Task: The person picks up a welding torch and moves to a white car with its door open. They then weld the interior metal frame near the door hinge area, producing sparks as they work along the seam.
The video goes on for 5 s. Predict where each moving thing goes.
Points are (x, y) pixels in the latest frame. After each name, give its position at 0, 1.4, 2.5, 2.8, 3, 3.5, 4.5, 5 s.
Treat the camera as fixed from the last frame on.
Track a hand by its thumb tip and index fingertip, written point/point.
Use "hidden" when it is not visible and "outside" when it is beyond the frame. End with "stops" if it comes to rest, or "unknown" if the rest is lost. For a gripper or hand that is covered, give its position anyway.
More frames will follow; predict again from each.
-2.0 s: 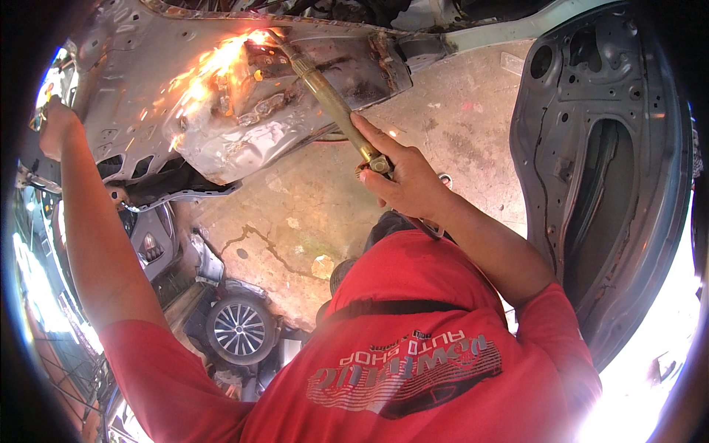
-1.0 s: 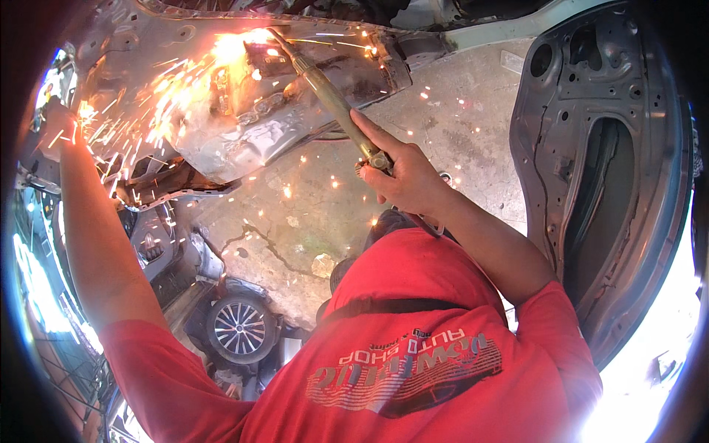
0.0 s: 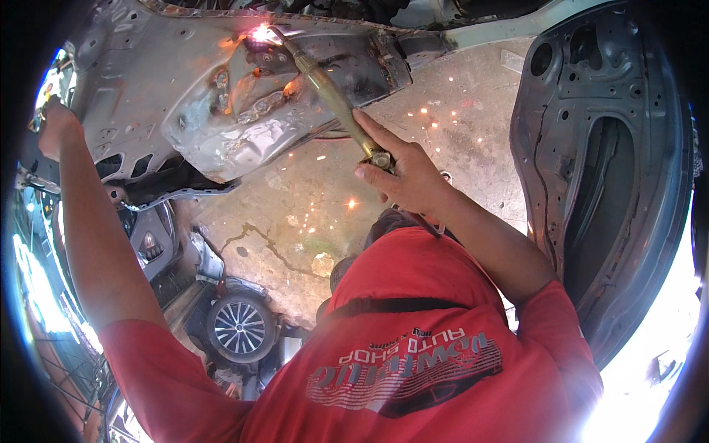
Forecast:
right hand: (360, 172)/(358, 110) (361, 172)/(356, 109) (361, 170)/(357, 107) (363, 170)/(357, 106) (365, 167)/(358, 103) (365, 165)/(361, 101) (368, 161)/(360, 100) (373, 160)/(360, 100)

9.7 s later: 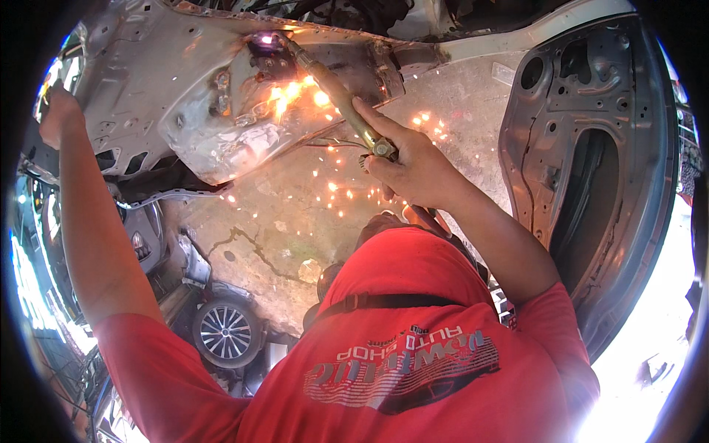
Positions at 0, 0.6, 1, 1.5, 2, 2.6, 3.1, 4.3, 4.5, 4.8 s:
right hand: (372, 165)/(359, 104) (359, 168)/(360, 109) (358, 166)/(360, 107) (358, 169)/(359, 109) (359, 170)/(360, 108) (359, 169)/(359, 106) (360, 169)/(359, 108) (374, 166)/(356, 107) stops

